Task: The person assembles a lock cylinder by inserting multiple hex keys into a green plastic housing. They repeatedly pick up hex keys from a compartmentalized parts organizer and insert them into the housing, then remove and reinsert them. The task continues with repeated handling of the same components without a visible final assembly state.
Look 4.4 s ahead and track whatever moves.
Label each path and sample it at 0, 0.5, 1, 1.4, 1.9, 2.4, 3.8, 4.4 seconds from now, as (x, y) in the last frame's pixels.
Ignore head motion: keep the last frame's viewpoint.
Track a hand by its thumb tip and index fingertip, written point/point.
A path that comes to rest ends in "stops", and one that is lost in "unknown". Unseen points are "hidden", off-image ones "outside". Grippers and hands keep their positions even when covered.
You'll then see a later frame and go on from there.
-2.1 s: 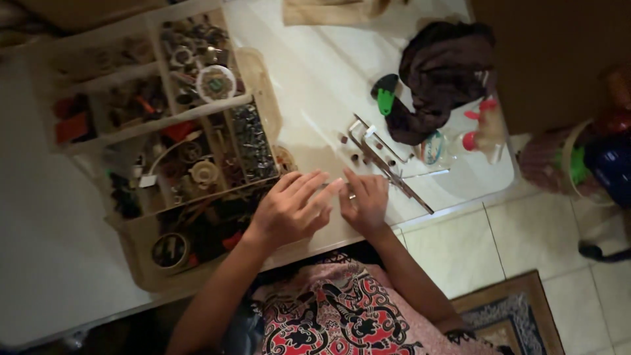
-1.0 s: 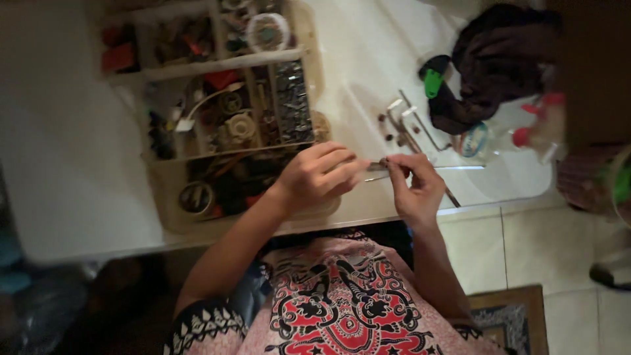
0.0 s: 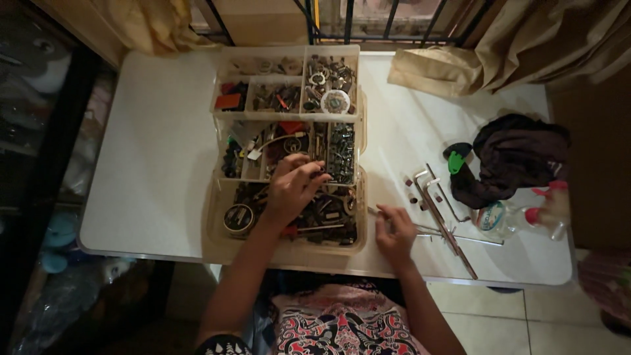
left hand: (328, 176)/(316, 167) (331, 178)/(320, 167) (327, 173)/(325, 162) (320, 172)/(318, 156) (319, 175)/(317, 156) (313, 175)/(314, 158) (313, 178)/(312, 165) (317, 182)/(315, 178)

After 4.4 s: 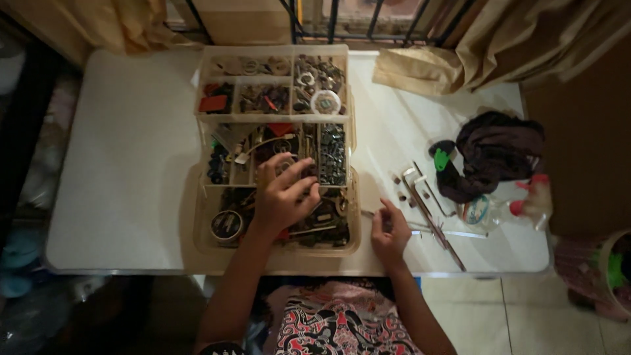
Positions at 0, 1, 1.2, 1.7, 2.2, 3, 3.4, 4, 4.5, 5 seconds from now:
small brown cylinder: (426, 193) hidden hidden (372, 190) (320, 178) (298, 173) hidden hidden hidden hidden
left hand: (313, 184)/(310, 180) (316, 191)/(318, 182) (316, 192)/(318, 181) (320, 189)/(318, 177) (306, 186)/(305, 177) (289, 182)/(285, 173) (294, 176)/(291, 169) (302, 179)/(301, 161) (301, 179)/(301, 164) (322, 199)/(328, 186)
right hand: (378, 213)/(383, 200) (427, 189)/(431, 179) (424, 190)/(425, 185) (373, 190)/(377, 185) (322, 185)/(322, 178) (382, 211)/(383, 198) (377, 236)/(379, 220) stops

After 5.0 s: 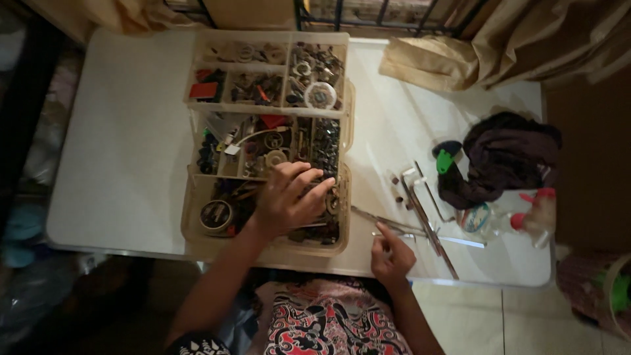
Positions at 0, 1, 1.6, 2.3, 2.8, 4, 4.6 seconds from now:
small brown cylinder: (409, 206) hidden hidden (353, 209) (352, 209) hidden hidden
small brown cylinder: (399, 199) (399, 199) (399, 199) (400, 201) (400, 202) (357, 208) (341, 205)
left hand: (323, 193)/(330, 181) (346, 215)/(350, 203) (348, 213)/(356, 201) (347, 215)/(347, 204) (348, 215)/(347, 205) (337, 203)/(337, 196) (268, 167)/(269, 153)
right hand: (379, 239)/(381, 223) (405, 214)/(407, 206) (357, 214)/(364, 207) (390, 207)/(396, 193) (397, 208)/(402, 196) (351, 215)/(359, 206) (328, 209)/(334, 200)

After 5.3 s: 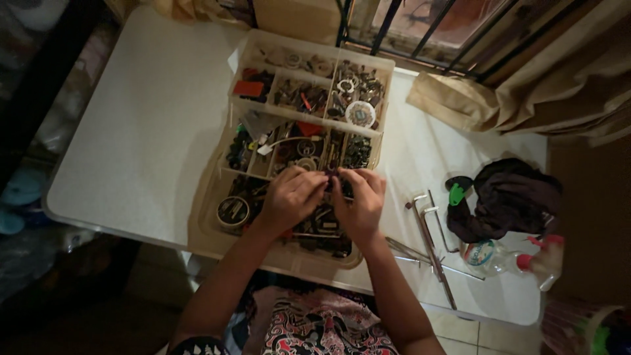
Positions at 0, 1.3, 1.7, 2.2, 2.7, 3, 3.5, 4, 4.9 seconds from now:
small brown cylinder: (408, 205) (408, 205) (408, 205) (408, 205) (408, 205) (403, 203) (371, 207) (338, 202) hidden
left hand: (324, 186)/(323, 176) (323, 195)/(326, 178) (324, 193)/(322, 183) (323, 191)/(325, 182) (327, 195)/(329, 189) (329, 197)/(331, 191) (333, 201)/(337, 191) (338, 206)/(340, 196) (325, 181)/(325, 173)
right hand: (336, 178)/(343, 170) (335, 179)/(337, 166) (341, 177)/(343, 168) (410, 205)/(414, 193) (401, 211)/(415, 198) (402, 205)/(409, 199) (376, 209)/(385, 201) (340, 208)/(347, 199) (337, 211)/(339, 202)

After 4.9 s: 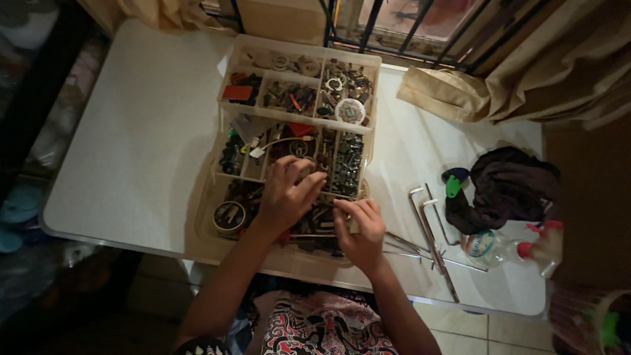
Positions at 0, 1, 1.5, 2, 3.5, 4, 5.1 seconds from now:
green and black hex key holder: (455, 182) (455, 182) (455, 182) (455, 182) (454, 178) (458, 177) (413, 213)
left hand: (322, 181)/(322, 173) (321, 180)/(315, 159) (320, 184)/(317, 165) (326, 199)/(323, 185) (407, 240)/(408, 228) (408, 232)/(416, 213) (424, 227)/(442, 188)
right hand: (336, 210)/(337, 201) (340, 207)/(339, 196) (341, 214)/(341, 202) (361, 233)/(400, 205) (441, 197)/(458, 185) (463, 191)/(468, 188) (451, 274)/(462, 270)

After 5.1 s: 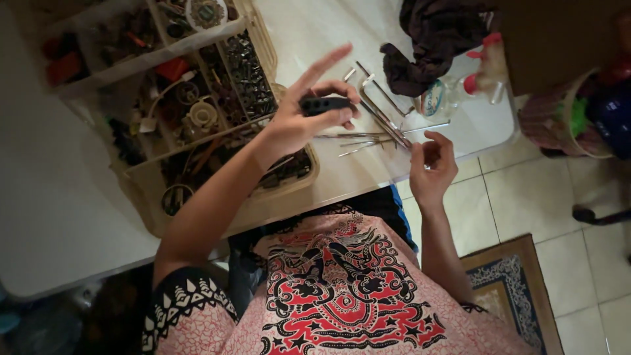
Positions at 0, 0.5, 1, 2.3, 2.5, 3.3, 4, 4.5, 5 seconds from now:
green and black hex key holder: (326, 106) (327, 104) (329, 102) (322, 109) (322, 115) (320, 114) (316, 113) (308, 122) (309, 121)
thin metal hex key: (363, 142) (363, 142) (363, 142) (366, 134) (386, 118) (370, 103) (374, 103) (382, 101) (379, 95)
left hand: (344, 117)/(345, 58) (327, 87)/(345, 94) (331, 85)/(348, 91) (339, 111)/(352, 105) (342, 116)/(357, 111) (343, 116)/(359, 112) (336, 115)/(346, 116) (326, 100)/(327, 125) (320, 81)/(329, 127)
right hand: (415, 144)/(425, 135) (387, 147)/(393, 141) (384, 147)/(387, 140) (385, 130)/(388, 128) (386, 117)/(387, 111) (382, 90)/(383, 84) (401, 89)/(411, 72) (411, 85)/(447, 72) (399, 79)/(436, 67)

